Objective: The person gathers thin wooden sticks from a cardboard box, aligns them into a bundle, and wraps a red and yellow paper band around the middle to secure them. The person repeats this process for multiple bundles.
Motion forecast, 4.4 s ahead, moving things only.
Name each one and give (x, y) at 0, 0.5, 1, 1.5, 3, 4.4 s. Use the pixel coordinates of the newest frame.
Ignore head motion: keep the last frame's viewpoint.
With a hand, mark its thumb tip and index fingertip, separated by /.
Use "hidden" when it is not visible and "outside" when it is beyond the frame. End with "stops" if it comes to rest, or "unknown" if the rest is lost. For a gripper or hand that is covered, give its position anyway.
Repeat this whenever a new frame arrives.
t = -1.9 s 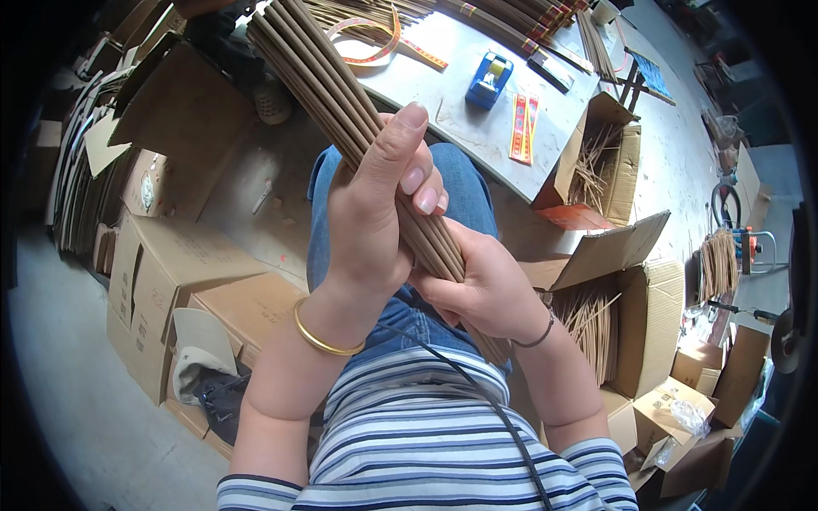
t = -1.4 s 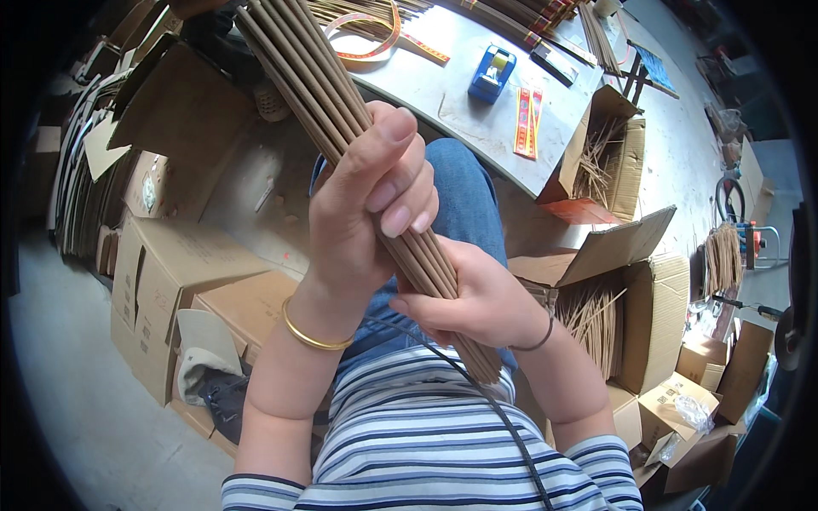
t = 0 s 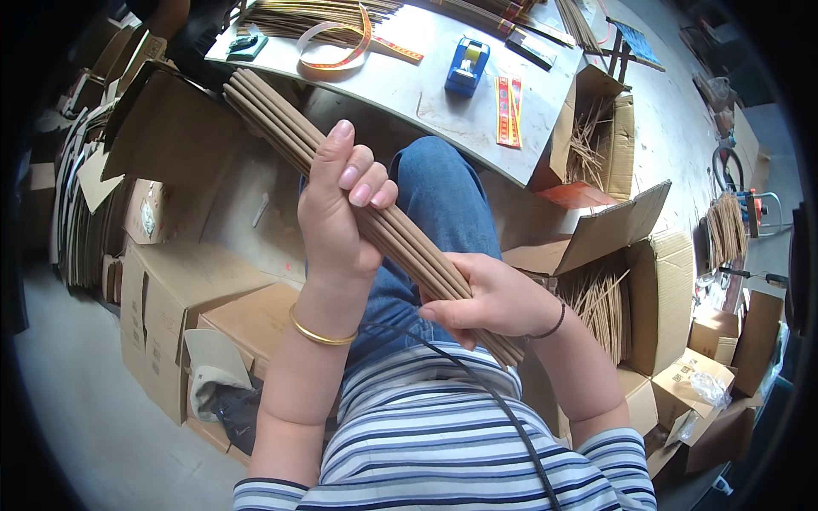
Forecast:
bundle of thin wooden sticks: (371, 215) (383, 220) (402, 230) (401, 243) (340, 211) (329, 217)
left hand: (342, 124)/(344, 166) (362, 141)/(368, 175) (356, 137)/(354, 171) (353, 130)/(347, 162) (294, 152)/(317, 181) (298, 156)/(314, 199)
right hand: (419, 313)/(428, 300) (417, 317)/(427, 307) (643, 268)/(634, 256) (579, 314)/(582, 320) (464, 296)/(457, 252) (396, 304)/(411, 265)

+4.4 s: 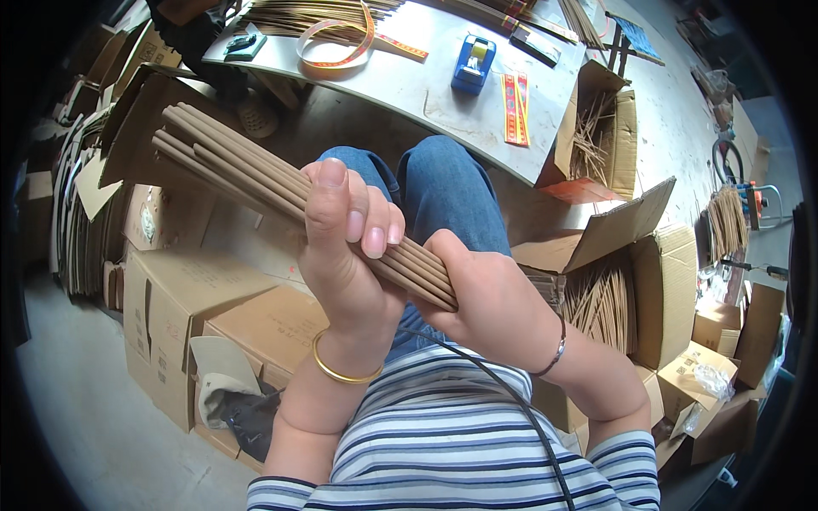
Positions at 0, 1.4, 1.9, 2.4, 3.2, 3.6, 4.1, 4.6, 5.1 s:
bundle of thin wooden sticks: (345, 224) (336, 236) (339, 236) (344, 238) (321, 236) (322, 241) (319, 251) (308, 265) (312, 251)
left hand: (313, 162)/(331, 206) (302, 175)/(318, 229) (282, 162)/(298, 203) (271, 147)/(291, 179) (279, 179)/(302, 226) (277, 182)/(303, 230) (260, 198)/(283, 245) (230, 216)/(274, 254) (246, 197)/(272, 238)
right hand: (413, 309)/(427, 269) (406, 336)/(423, 275) (480, 291)/(497, 294) (626, 350)/(629, 347) (399, 312)/(410, 271) (404, 322)/(413, 280) (400, 330)/(396, 289) (403, 324)/(415, 287) (397, 335)/(403, 297)

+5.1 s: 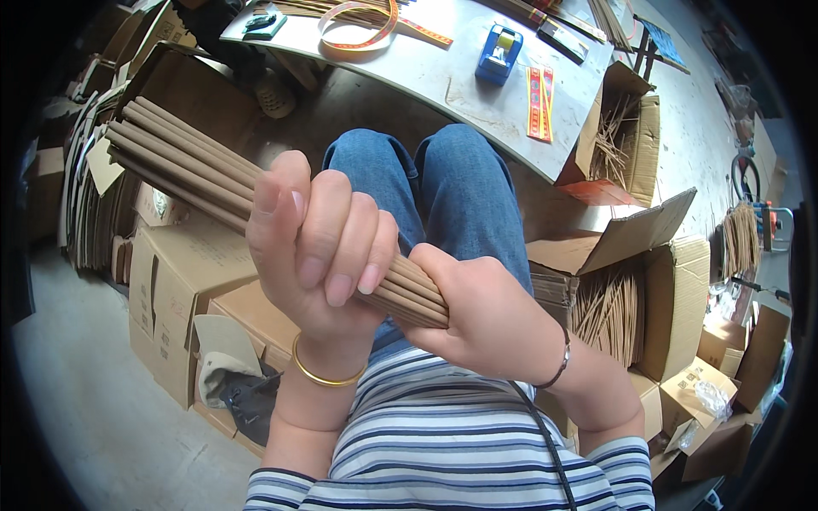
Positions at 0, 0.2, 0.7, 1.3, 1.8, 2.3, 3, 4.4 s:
bundle of thin wooden sticks: (320, 236) (320, 244) (320, 246) (340, 198) (355, 198) (362, 198) (364, 220) (376, 259)
left hand: (251, 177)/(276, 221) (255, 178)/(275, 224) (275, 183)/(300, 226) (371, 240)/(358, 142) (384, 226)/(372, 151) (424, 226)/(413, 176) (351, 175)/(367, 190) (227, 215)/(249, 204)
right hand: (403, 328)/(412, 289) (407, 323)/(422, 287) (419, 316)/(435, 280) (440, 293)/(462, 266) (438, 298)/(463, 267) (438, 305)/(454, 259) (442, 305)/(439, 264) (533, 308)/(538, 297)

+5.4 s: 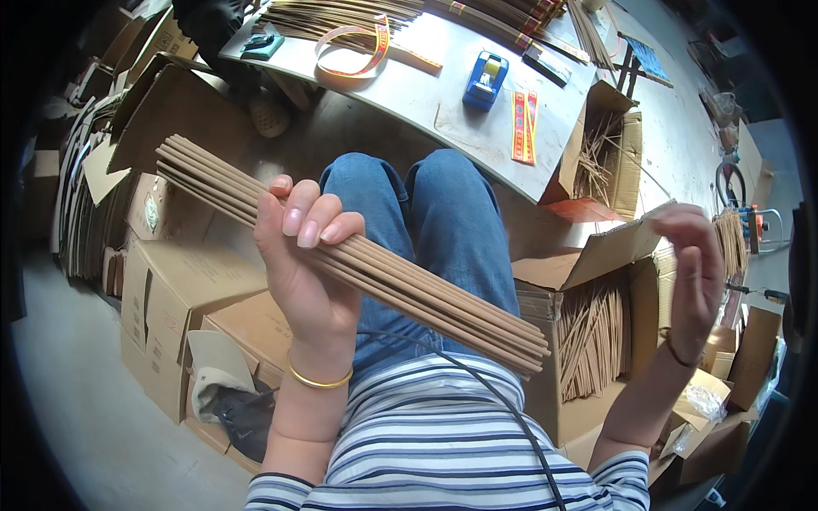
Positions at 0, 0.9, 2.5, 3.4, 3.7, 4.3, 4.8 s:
bundle of thin wooden sticks: (348, 255) (374, 231) (440, 23) (441, 9) outside (426, 53) (405, 99)
left hand: (253, 200)/(273, 192) (360, 198)/(387, 194) outside outside outside outside outside/(400, 17)
right hand: (684, 249)/(666, 220) (420, 345)/(435, 306) (400, 81)/(415, 80) (403, 69)/(407, 67) (400, 67)/(407, 61) (435, 228)/(452, 221) (414, 241)/(442, 246)

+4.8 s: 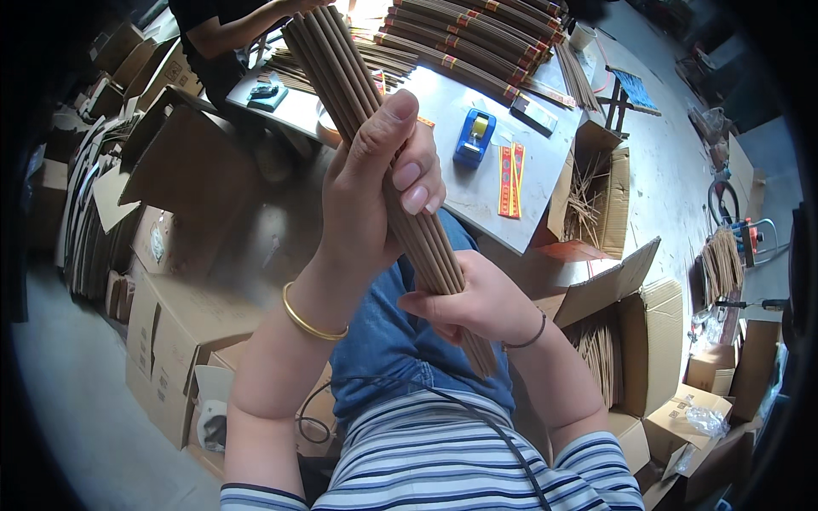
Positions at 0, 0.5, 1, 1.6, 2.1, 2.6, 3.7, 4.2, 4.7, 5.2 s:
bundle of thin wooden sticks: (397, 194) (417, 265) (376, 283) (390, 270) (396, 284) (386, 134) (433, 112) (378, 122) (423, 212) (420, 236)
left hand: (393, 87)/(393, 128) (369, 110)/(379, 132) (346, 129)/(331, 151) (364, 122)/(359, 139) (363, 133)/(364, 160) (446, 127)/(425, 144) (483, 103)/(460, 102) (417, 106)/(411, 123) (439, 220)/(465, 173) (426, 235)/(460, 191)
right hand: (406, 304)/(430, 306) (401, 295)/(419, 314) (360, 262)/(360, 288) (384, 329)/(385, 327) (399, 366)/(407, 358) (386, 259)/(393, 241) (425, 99)/(401, 96) (402, 234)/(405, 221) (441, 329)/(447, 319) (487, 306)/(452, 333)

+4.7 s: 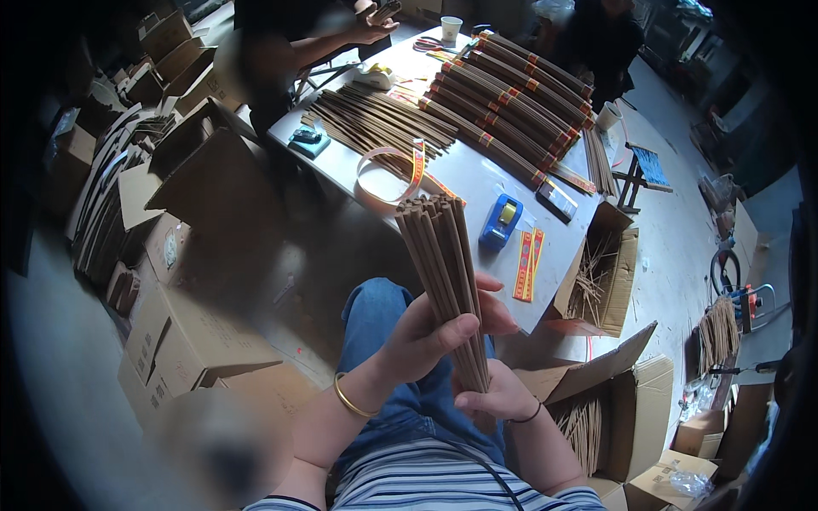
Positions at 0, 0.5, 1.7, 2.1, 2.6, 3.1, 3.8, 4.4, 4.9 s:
bundle of thin wooden sticks: (454, 304) (447, 322) (416, 325) (414, 327) (414, 329) (417, 334) (383, 319) (395, 332) (420, 358)
left hand: (472, 322)/(498, 281) (456, 328)/(488, 288) (422, 319)/(434, 277) (423, 320)/(431, 276) (421, 321)/(428, 281) (418, 310)/(424, 282) (359, 278)/(357, 269) (362, 275)/(366, 265) (382, 275)/(392, 273)
right hand: (453, 402)/(457, 392) (496, 388)/(459, 404) (468, 366)/(434, 398) (465, 362)/(438, 396) (465, 361)/(436, 397) (462, 361)/(433, 382) (431, 202)/(433, 228) (615, 193)/(609, 204) (557, 437)/(566, 437)

